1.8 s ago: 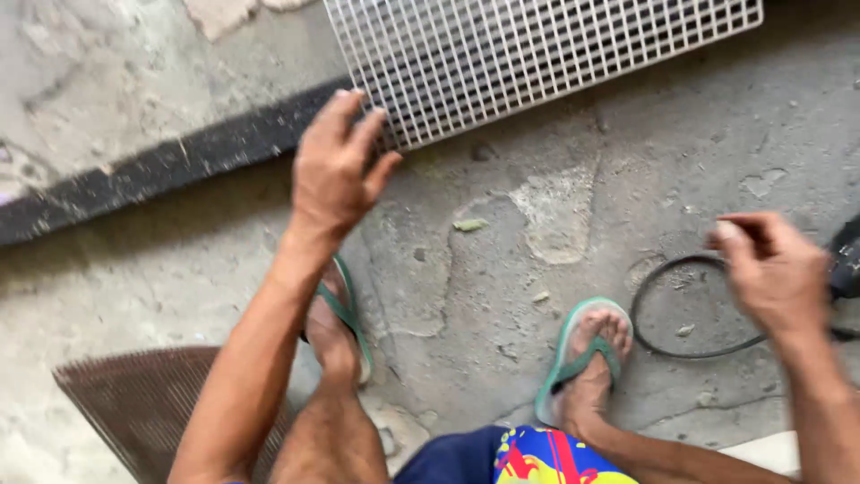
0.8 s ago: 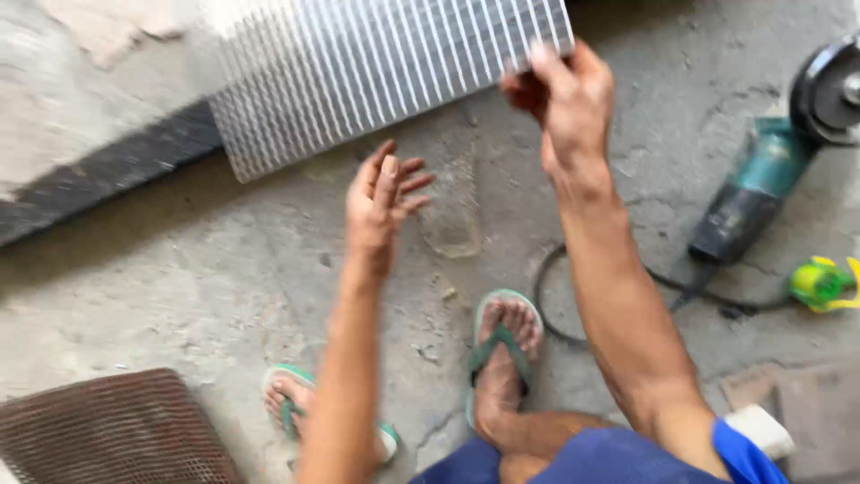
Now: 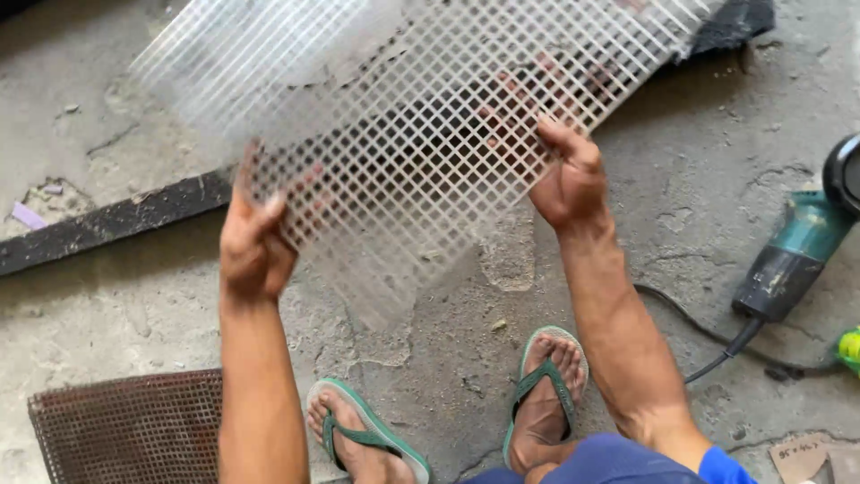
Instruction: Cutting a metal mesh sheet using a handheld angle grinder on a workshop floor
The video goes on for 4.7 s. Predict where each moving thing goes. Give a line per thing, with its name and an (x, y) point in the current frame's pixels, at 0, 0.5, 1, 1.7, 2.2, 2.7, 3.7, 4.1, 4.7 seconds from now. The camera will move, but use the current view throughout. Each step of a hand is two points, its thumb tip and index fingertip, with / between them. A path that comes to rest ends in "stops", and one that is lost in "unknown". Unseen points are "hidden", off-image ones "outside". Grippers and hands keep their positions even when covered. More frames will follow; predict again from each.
silver perforated metal mesh sheet: (410, 108) (459, 67) (457, 62) (459, 55) (457, 67) (459, 69) (452, 46) outside outside
long black beam: (322, 161) (322, 161) (322, 161) (322, 161) (322, 161) (322, 161) (332, 164) (344, 96) (355, 81)
left hand: (281, 193)/(255, 134) (299, 222)/(292, 210) (320, 208)/(306, 194) (335, 187)/(308, 165) (330, 188)/(304, 165) (322, 199)/(303, 193) (244, 208)/(234, 156) (264, 143)/(254, 95) (272, 131)/(250, 64)
right hand: (555, 132)/(548, 108) (496, 143)/(492, 140) (482, 125)/(484, 128) (474, 125)/(478, 127) (474, 128)/(473, 130) (476, 128)/(473, 131) (480, 126)/(475, 135) (504, 44)/(506, 56) (495, 44)/(494, 49)

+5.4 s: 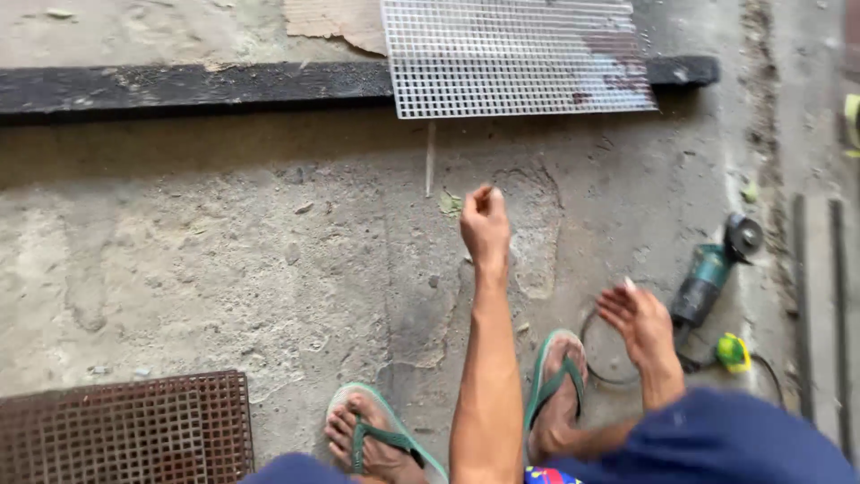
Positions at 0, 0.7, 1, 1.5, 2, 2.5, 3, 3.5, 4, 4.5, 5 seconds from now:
teal angle grinder: (709, 273) (709, 273) (709, 273) (709, 273) (714, 265) (679, 227) (599, 136) (598, 149) (531, 150) (465, 134) (449, 141)
left hand: (501, 195)/(494, 191) (361, 158)/(330, 118) (338, 122)/(333, 61) (318, 119)/(330, 53) (414, 154)/(412, 139) (647, 243)/(613, 244) (606, 215)/(558, 191) (579, 258)/(555, 202) (570, 244)/(508, 200) (530, 196)/(453, 171) (516, 191)/(442, 175)
right hand: (629, 284)/(622, 289) (675, 105)/(685, 59) (668, 86)/(659, 50) (674, 84)/(664, 37) (686, 280)/(713, 306) (675, 232)/(667, 235) (593, 155)/(574, 154) (595, 160)/(572, 161) (497, 177)/(519, 164) (439, 173)/(463, 147) (427, 177)/(451, 149)

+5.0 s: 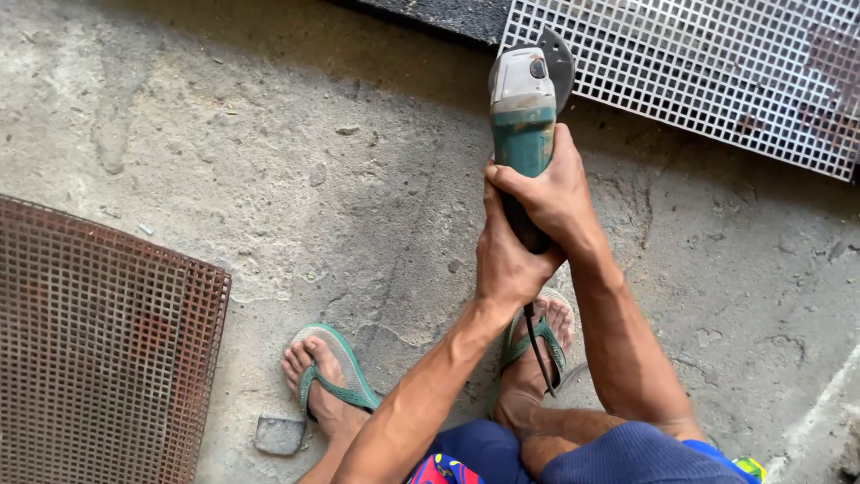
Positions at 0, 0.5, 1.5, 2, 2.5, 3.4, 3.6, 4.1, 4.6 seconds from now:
silver perforated metal mesh sheet: (699, 65) (699, 65) (699, 65) (699, 65) (699, 65) (699, 65) (699, 65) (699, 65) (648, 46)
teal angle grinder: (524, 138) (581, 159) (739, 204) (822, 228) outside (838, 317) (836, 333) (856, 443) (834, 438)
left hand: (574, 240)/(498, 173) (623, 263)/(548, 187) (759, 300)/(697, 210) (816, 316)/(775, 226) (839, 343)/(841, 258) (717, 397)/(706, 371) (713, 405)/(703, 373) (674, 152)/(655, 154) (598, 144)/(514, 154)
right hand: (477, 172)/(524, 145) (536, 185)/(580, 165) (691, 215)/(726, 205) (779, 228)/(813, 222) (854, 249)/outside (801, 314)/(846, 295) (804, 326)/(841, 311) (847, 428)/(854, 426) (822, 423)/(819, 423)

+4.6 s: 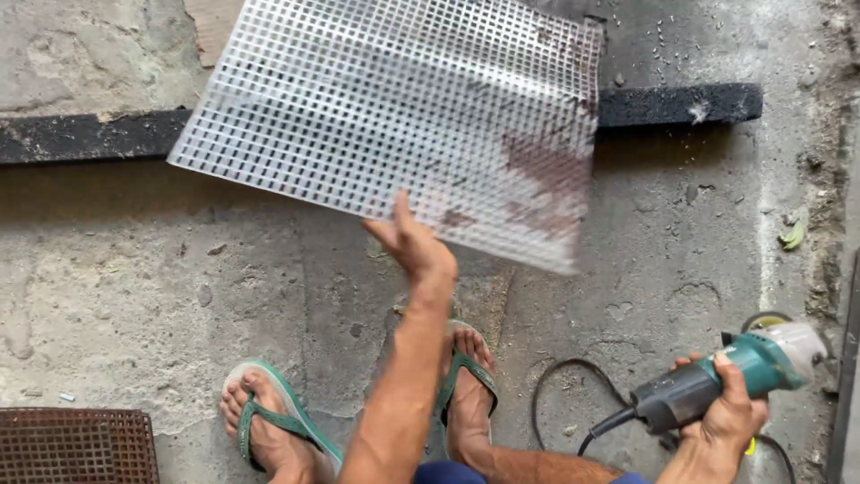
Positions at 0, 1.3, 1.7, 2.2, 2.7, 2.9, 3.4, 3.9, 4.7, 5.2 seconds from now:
silver perforated metal mesh sheet: (410, 108) (422, 116) (423, 169) stops
teal angle grinder: (742, 370) (694, 331) (673, 315) (642, 281) (548, 225) (527, 275) (534, 368) (516, 311) (315, 306) (318, 304)
left hand: (402, 194)/(362, 219) (298, 70)/(290, 54) (265, 109)/(241, 90) (388, 228)/(394, 230) (532, 356)/(500, 263) (492, 404)/(478, 304) (471, 467)/(502, 435) (484, 437)/(505, 394) (381, 386)/(319, 323) (380, 386)/(321, 326)
right hand: (723, 359)/(731, 358) (671, 329)/(690, 314) (653, 314)/(674, 293) (624, 281)/(650, 260) (531, 239)/(547, 211) (515, 287)/(529, 263) (530, 373)/(524, 348) (494, 328)/(509, 295) (285, 343)/(306, 315) (295, 340)/(319, 309)

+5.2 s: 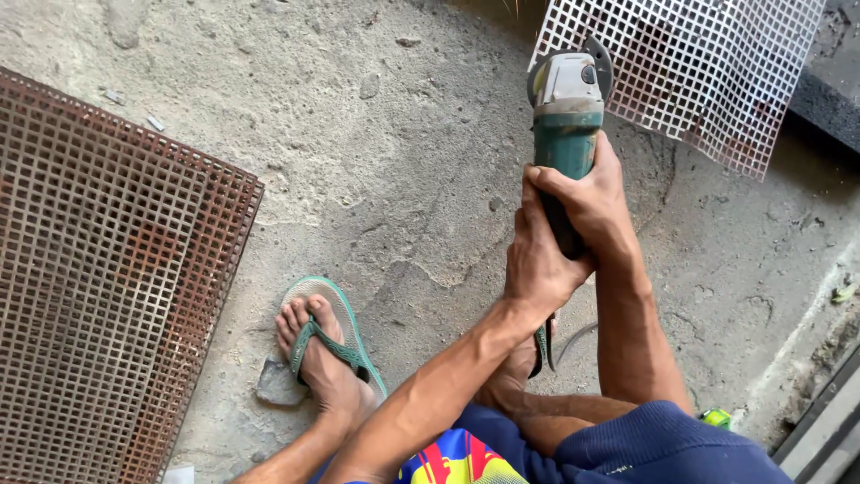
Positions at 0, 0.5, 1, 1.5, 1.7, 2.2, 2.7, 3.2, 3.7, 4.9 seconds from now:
teal angle grinder: (567, 145) (614, 165) (674, 185) (726, 206) (739, 210) (623, 157) (606, 157) (719, 201) (743, 222) (799, 245)
left hand: (604, 253)/(531, 175) (634, 272)/(574, 193) (687, 291)/(629, 206) (731, 303)/(677, 215) (738, 310)/(687, 221) (679, 264)/(588, 186) (663, 258)/(574, 188) (739, 307)/(674, 221) (729, 319)/(692, 228) (791, 324)/(753, 244)
right hand: (514, 174)/(555, 153) (560, 188)/(599, 172) (620, 205)/(659, 195) (673, 218)/(708, 208) (681, 222)/(718, 210) (568, 185)/(611, 154) (557, 185)/(600, 156) (660, 212)/(699, 205) (696, 224)/(727, 217) (758, 244)/(784, 238)

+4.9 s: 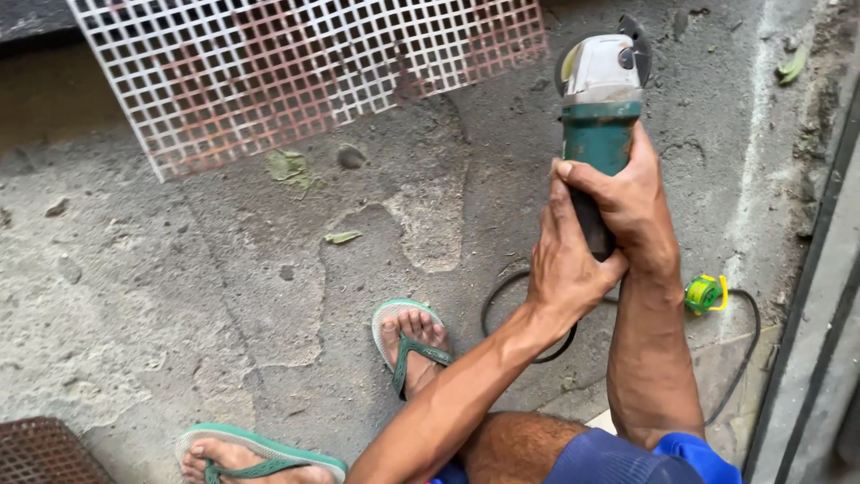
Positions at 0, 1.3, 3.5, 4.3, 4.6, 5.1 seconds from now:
silver perforated metal mesh sheet: (302, 60) (302, 60) (214, 188) (83, 43) outside outside
teal angle grinder: (598, 138) (701, 233) hidden (645, 258) (660, 260) (642, 265)
left hand: (621, 250)/(555, 162) (606, 346)/(594, 288) (127, 280)/(122, 247) outside outside (306, 36)/outside
right hand: (551, 166)/(587, 131) (681, 241)/(695, 207) unknown

